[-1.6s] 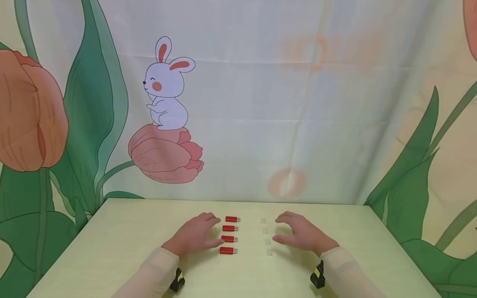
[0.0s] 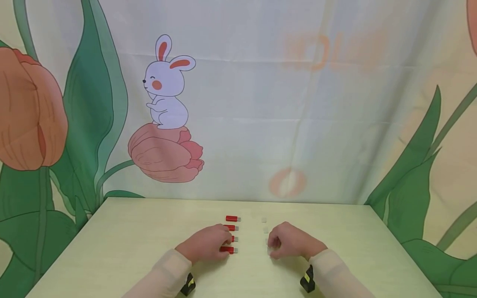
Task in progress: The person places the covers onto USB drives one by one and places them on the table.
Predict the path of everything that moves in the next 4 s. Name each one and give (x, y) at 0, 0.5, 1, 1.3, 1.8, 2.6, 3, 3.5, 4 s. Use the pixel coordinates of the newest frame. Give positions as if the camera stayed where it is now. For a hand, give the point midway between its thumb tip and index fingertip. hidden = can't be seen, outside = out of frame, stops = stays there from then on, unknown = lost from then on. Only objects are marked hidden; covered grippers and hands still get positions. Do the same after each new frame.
red USB drive: (229, 250) (229, 250) (229, 250) (229, 250) (229, 248) (231, 242) (233, 239) (236, 239) (237, 237)
clear plastic USB cap: (270, 252) (270, 252) (269, 252) (269, 252) (269, 253) (265, 247) (264, 243) (261, 240) (259, 237)
left hand: (223, 239) (224, 240) (224, 240) (222, 241) (222, 240) (227, 234) (229, 231) (231, 231) (232, 229)
right hand: (263, 240) (263, 241) (263, 241) (262, 242) (264, 242) (260, 238) (255, 234) (252, 230) (251, 229)

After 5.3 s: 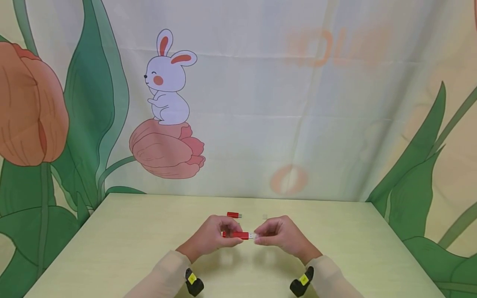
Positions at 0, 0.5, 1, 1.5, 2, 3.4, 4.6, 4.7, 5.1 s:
red USB drive: (243, 236) (244, 236) (245, 236) (245, 236) (245, 238) (247, 244) stops
clear plastic USB cap: (255, 236) (253, 236) (253, 236) (253, 236) (252, 238) (254, 244) stops
left hand: (237, 228) (238, 228) (239, 229) (239, 229) (239, 230) (237, 236) stops
right hand: (248, 228) (247, 228) (247, 228) (246, 228) (244, 229) (246, 236) stops

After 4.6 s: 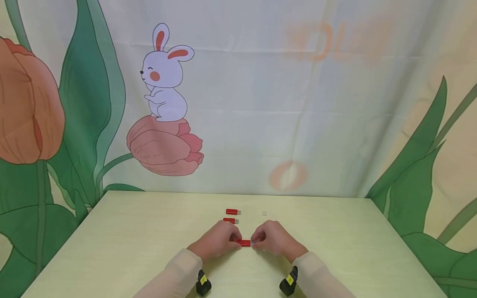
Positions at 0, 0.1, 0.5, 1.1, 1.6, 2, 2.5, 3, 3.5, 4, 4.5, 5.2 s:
left hand: (236, 234) (236, 234) (236, 235) (234, 234) (233, 232) (228, 225) (225, 222) (224, 222) (223, 223) (222, 224) stops
right hand: (245, 235) (245, 235) (245, 235) (245, 234) (246, 232) (254, 226) (258, 226) (258, 226) stops

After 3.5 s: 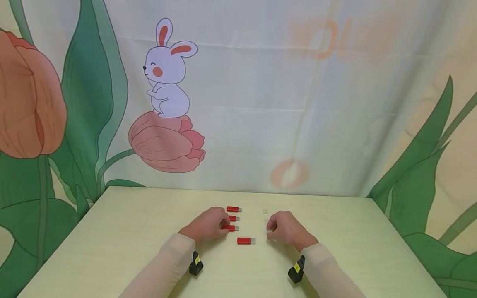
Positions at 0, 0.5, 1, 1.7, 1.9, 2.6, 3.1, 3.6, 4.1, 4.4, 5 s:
red USB drive: (230, 228) (230, 229) (229, 230) (228, 232) (228, 229) (235, 230) (240, 232) (241, 233) stops
clear plastic USB cap: (268, 231) (269, 231) (268, 231) (269, 233) (270, 232) (266, 228) (264, 229) (261, 231) (258, 233) (256, 234) (254, 234)
left hand: (224, 220) (223, 221) (221, 223) (222, 224) (223, 223) (229, 223) (232, 225) (233, 226) stops
right hand: (260, 225) (260, 225) (261, 225) (262, 226) (262, 225) (257, 222) (255, 222) (253, 224) (252, 225) stops

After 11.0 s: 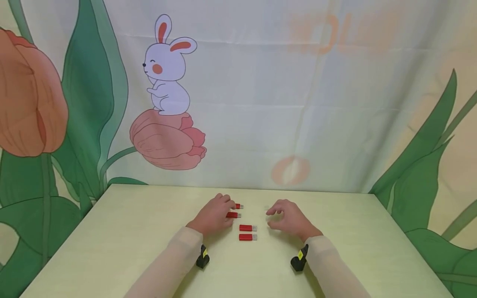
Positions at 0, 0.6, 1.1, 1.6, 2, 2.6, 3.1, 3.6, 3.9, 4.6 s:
left hand: (229, 207) (229, 208) (228, 210) (227, 210) (226, 211) (227, 210) (230, 209) (231, 212) (231, 213) (235, 216)

